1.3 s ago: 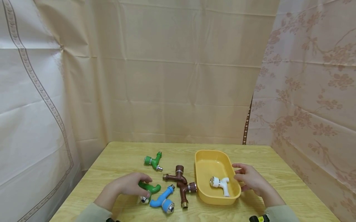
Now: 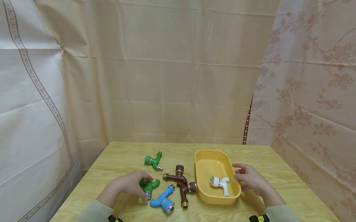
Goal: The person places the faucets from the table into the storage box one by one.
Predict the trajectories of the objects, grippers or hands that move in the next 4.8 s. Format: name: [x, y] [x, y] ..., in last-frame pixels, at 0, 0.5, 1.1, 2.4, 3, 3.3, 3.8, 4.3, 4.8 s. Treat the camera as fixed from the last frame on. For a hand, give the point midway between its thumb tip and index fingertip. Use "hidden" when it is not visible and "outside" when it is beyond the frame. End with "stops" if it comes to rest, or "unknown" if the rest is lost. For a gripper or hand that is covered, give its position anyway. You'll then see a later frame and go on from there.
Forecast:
green faucet: [149, 187] [149, 187] [149, 187] [149, 179] [155, 175] [159, 172] [166, 170] [174, 169] [184, 168]
left hand: [151, 190] [151, 190] [151, 190] [153, 183] [159, 178] [162, 176] [168, 173] [177, 171] [187, 170]

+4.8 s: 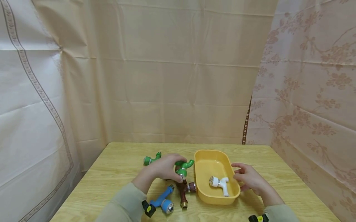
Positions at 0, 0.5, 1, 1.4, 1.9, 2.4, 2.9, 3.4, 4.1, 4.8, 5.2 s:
green faucet: [184, 168] [193, 168] [203, 170] [209, 171] [214, 173] [219, 176] [222, 179] [223, 181] [221, 185] [217, 187] [217, 187]
left hand: [186, 170] [196, 171] [205, 173] [211, 175] [218, 176] [222, 180] [225, 183] [226, 185] [228, 182] [222, 173] [215, 167]

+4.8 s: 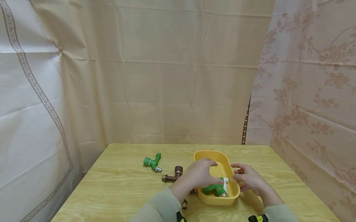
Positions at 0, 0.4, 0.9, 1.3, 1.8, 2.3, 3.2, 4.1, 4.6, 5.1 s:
left hand: [221, 174] [215, 168] [202, 160] [189, 153] [175, 148] [165, 147] [157, 152] [153, 160] [154, 164] [153, 165]

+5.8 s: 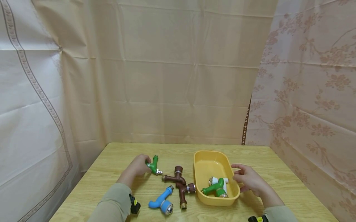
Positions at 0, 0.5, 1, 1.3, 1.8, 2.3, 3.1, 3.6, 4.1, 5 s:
green faucet: [154, 166] [153, 166] [153, 167] [153, 167] [153, 167] [155, 165] [159, 160] [162, 158] [164, 157] [174, 159]
left hand: [152, 167] [152, 167] [151, 168] [151, 168] [152, 168] [153, 166] [157, 162] [160, 159] [163, 158] [173, 159]

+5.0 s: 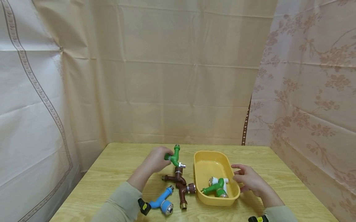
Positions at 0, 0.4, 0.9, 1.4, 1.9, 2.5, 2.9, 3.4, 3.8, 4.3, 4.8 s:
green faucet: [175, 158] [180, 159] [187, 161] [194, 162] [200, 165] [209, 167] [212, 171] [218, 175] [222, 179] [225, 184] [225, 184]
left hand: [173, 159] [179, 160] [185, 162] [193, 163] [199, 165] [206, 168] [211, 171] [215, 175] [219, 177] stops

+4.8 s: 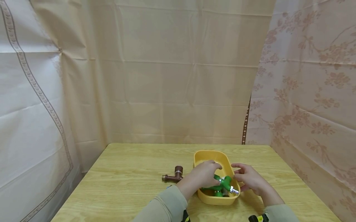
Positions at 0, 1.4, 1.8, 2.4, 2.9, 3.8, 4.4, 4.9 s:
left hand: [222, 177] [213, 168] [206, 164] [195, 163] [185, 167] [176, 179] [174, 188] [174, 196]

